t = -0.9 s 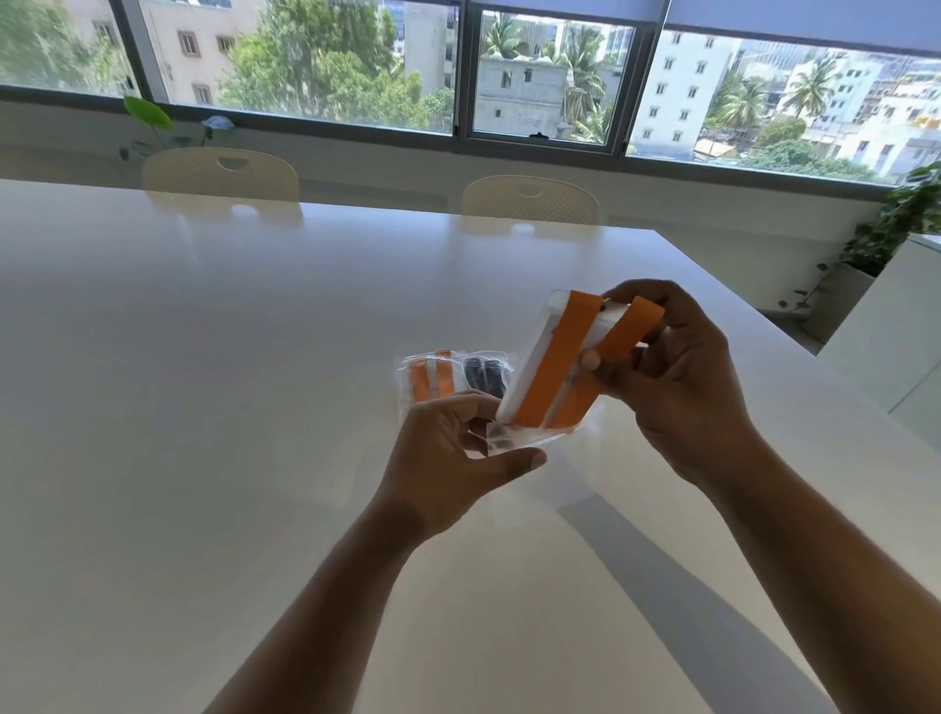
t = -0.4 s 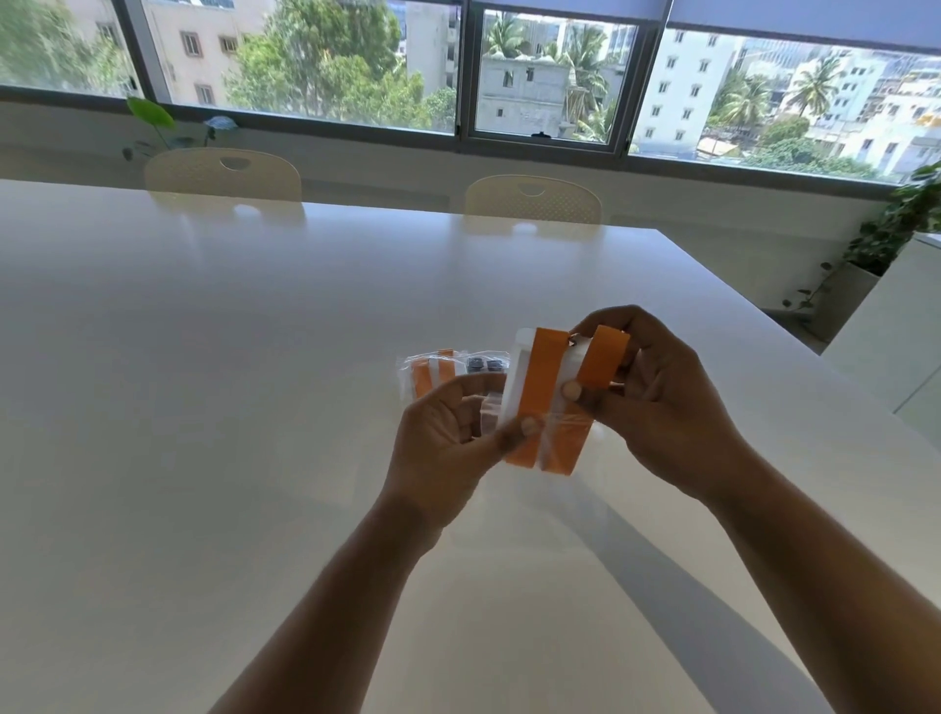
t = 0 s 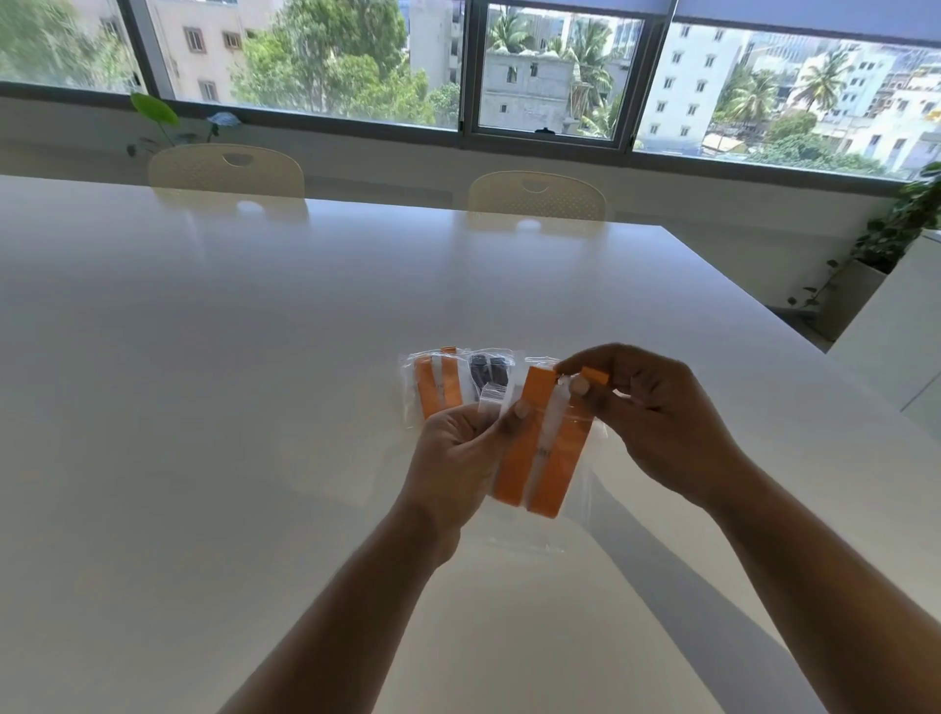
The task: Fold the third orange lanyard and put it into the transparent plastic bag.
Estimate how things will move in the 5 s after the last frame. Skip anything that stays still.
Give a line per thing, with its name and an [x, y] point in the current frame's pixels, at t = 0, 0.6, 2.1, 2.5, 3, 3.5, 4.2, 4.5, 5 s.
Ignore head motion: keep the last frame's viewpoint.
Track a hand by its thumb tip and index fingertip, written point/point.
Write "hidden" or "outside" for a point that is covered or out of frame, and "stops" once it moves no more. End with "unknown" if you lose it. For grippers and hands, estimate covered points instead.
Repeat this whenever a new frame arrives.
folded orange lanyard with badge: [545, 440] [528, 464] [584, 495] [573, 496] [561, 482] [562, 472] [559, 472] [556, 474] [536, 458]
transparent plastic zip bag: [534, 467] [521, 466] [570, 494] [561, 496] [552, 482] [552, 472] [548, 473] [545, 474] [524, 461]
left hand: [521, 403]/[541, 422] [504, 396]/[522, 409] [527, 411]/[526, 444] [520, 406]/[519, 443] [534, 424]/[533, 439] [515, 419]/[513, 429] [510, 412]/[511, 430] [509, 411]/[511, 426] [484, 403]/[493, 412]
right hand: [570, 381]/[559, 371] [556, 391]/[549, 397] [620, 406]/[607, 452] [620, 411]/[588, 442] [607, 421]/[580, 432] [608, 418]/[590, 431] [612, 416]/[586, 425] [612, 416]/[588, 429] [565, 443]/[547, 413]

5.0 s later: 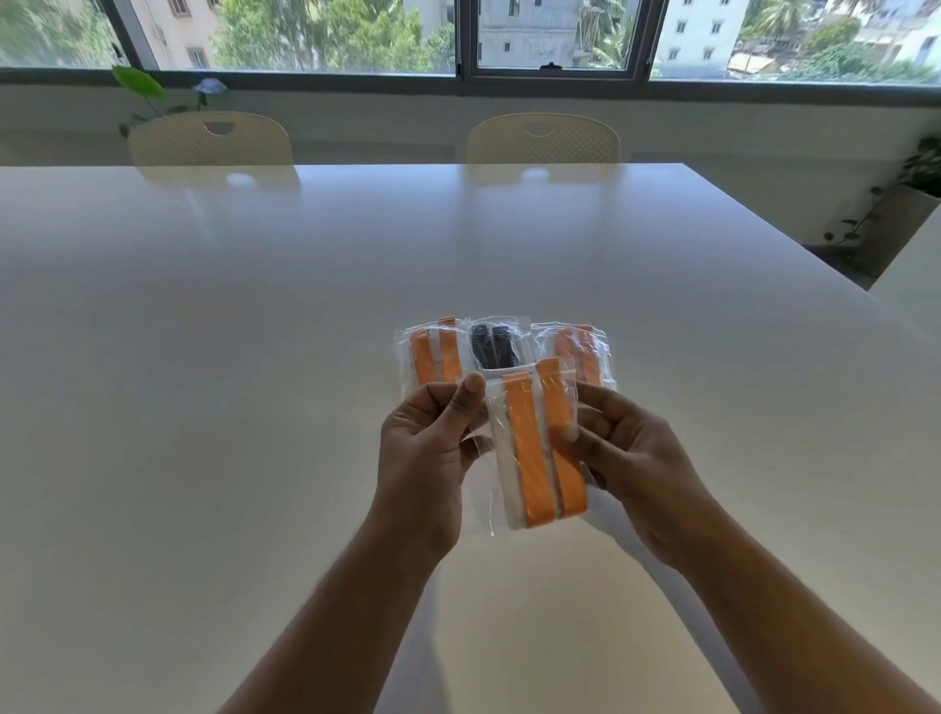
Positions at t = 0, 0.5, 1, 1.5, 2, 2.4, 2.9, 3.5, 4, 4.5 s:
folded orange lanyard with badge: [540, 445] [533, 460] [609, 355] [589, 365] [609, 355] [631, 374] [626, 424] [213, 495] outside outside
transparent plastic zip bag: [526, 449] [522, 460] [603, 355] [584, 365] [604, 355] [629, 374] [621, 425] [207, 497] outside outside
bagged orange lanyard: [434, 356] [434, 356] [434, 356] [438, 361] [487, 347] [539, 378] [461, 436] outside outside outside
bagged black lanyard: [496, 346] [496, 346] [496, 346] [496, 346] [518, 374] [580, 392] [517, 459] outside outside outside
bagged orange lanyard: [578, 352] [578, 352] [578, 352] [578, 352] [591, 358] [671, 390] [704, 522] outside outside outside
left hand: [477, 386]/[488, 395] [490, 383]/[495, 392] [432, 351]/[379, 355] [446, 367]/[413, 363] [475, 345]/[477, 343] [544, 371]/[505, 360] [448, 410]/[422, 414] outside outside outside
right hand: [571, 429]/[553, 390] [552, 453]/[533, 450] [618, 344]/[612, 355] [585, 362]/[597, 373] [608, 357]/[622, 357] [630, 372]/[639, 371] [628, 421]/[628, 414] [213, 495]/[215, 482] outside outside

